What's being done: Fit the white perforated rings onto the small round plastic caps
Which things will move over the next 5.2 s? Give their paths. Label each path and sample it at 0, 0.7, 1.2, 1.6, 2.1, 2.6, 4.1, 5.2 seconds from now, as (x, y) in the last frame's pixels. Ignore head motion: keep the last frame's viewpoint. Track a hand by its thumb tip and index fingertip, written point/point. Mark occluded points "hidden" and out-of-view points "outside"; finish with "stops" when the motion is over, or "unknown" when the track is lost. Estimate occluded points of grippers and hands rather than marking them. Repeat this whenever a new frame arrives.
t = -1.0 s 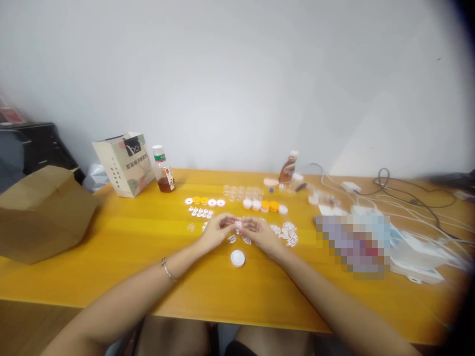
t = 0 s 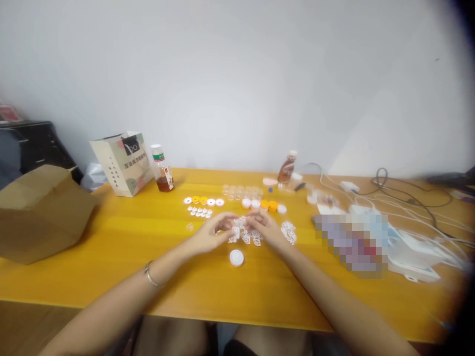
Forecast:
white round plastic cap: (236, 258) (236, 258) (236, 258) (236, 258) (238, 259) (238, 251) (242, 222) (242, 223)
small white perforated ring assembly: (236, 228) (238, 250) (238, 252) (239, 250) (238, 253) (239, 245) (241, 217) (239, 218)
left hand: (236, 232)/(240, 220) (238, 252)/(246, 250) (238, 254)/(242, 254) (239, 255)/(241, 255) (238, 256)/(240, 256) (237, 248)/(242, 246) (233, 199)/(235, 195) (232, 209)/(235, 201)

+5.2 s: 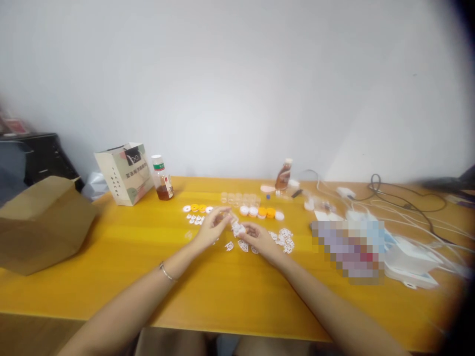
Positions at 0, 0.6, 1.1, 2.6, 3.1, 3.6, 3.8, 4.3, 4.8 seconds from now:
left hand: (229, 217)/(232, 209) (233, 225)/(233, 215) (233, 225)/(232, 215) (235, 225)/(234, 222) (234, 227)/(236, 222) (237, 228)/(234, 212) (235, 226)/(231, 214) (237, 228)/(232, 217) (241, 232)/(240, 223)

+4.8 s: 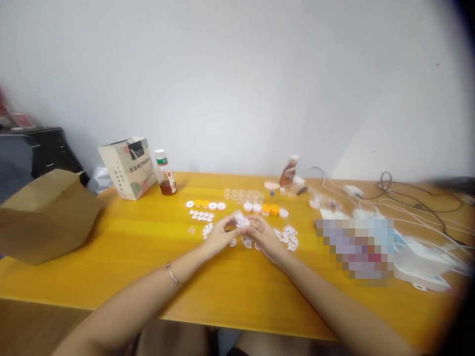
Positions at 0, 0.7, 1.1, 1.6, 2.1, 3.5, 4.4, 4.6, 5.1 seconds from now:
left hand: (245, 228)/(245, 219) (247, 231)/(247, 224) (248, 233)/(247, 226) (247, 231)/(244, 225) (246, 229)/(243, 223) (266, 293)/(282, 280) (265, 298)/(278, 282) (252, 255)/(260, 244) (188, 212)/(194, 209)

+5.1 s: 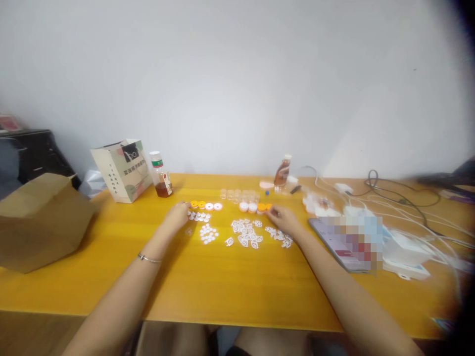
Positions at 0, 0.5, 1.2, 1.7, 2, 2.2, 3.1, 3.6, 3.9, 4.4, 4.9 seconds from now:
white disc with center hole: (186, 205) (186, 205) (186, 205) (187, 204) (191, 202) (196, 200) (229, 250) stops
left hand: (185, 213)/(191, 210) (212, 219)/(213, 221) (230, 240)/(228, 240) (186, 207)/(184, 207) (184, 206)/(183, 208) (202, 203)/(201, 202) (211, 218)/(211, 219) (186, 225)/(187, 227) (187, 227)/(188, 228) (195, 228)/(195, 228) (226, 248)/(226, 248)
right hand: (266, 211)/(271, 217) (266, 211)/(271, 218) (266, 211)/(271, 218) (266, 211)/(270, 217) (266, 211)/(271, 217) (266, 211)/(271, 218) (265, 211)/(270, 218) (265, 211)/(270, 218) (261, 211)/(265, 218) (234, 251)/(234, 244) (233, 255)/(230, 246)

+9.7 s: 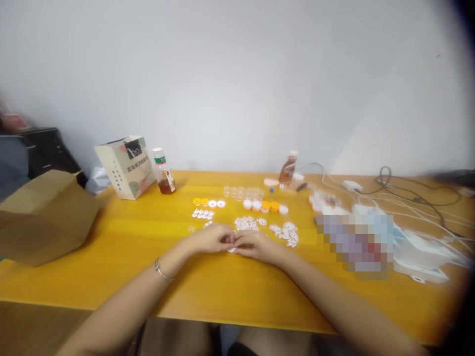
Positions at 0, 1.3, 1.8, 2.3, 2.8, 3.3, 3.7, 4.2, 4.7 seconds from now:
white disc with center hole: (232, 249) (235, 234) (237, 226) (238, 224) stops
left hand: (231, 247)/(231, 246) (234, 233)/(233, 233) (230, 224)/(232, 224) (214, 225)/(216, 226) (215, 226)/(216, 227) (212, 225)/(215, 228) (222, 219)/(226, 219) (235, 228)/(237, 227) (233, 227)/(238, 230)
right hand: (236, 252)/(230, 251) (237, 236)/(235, 233) (237, 231)/(240, 225) (240, 229)/(238, 221) stops

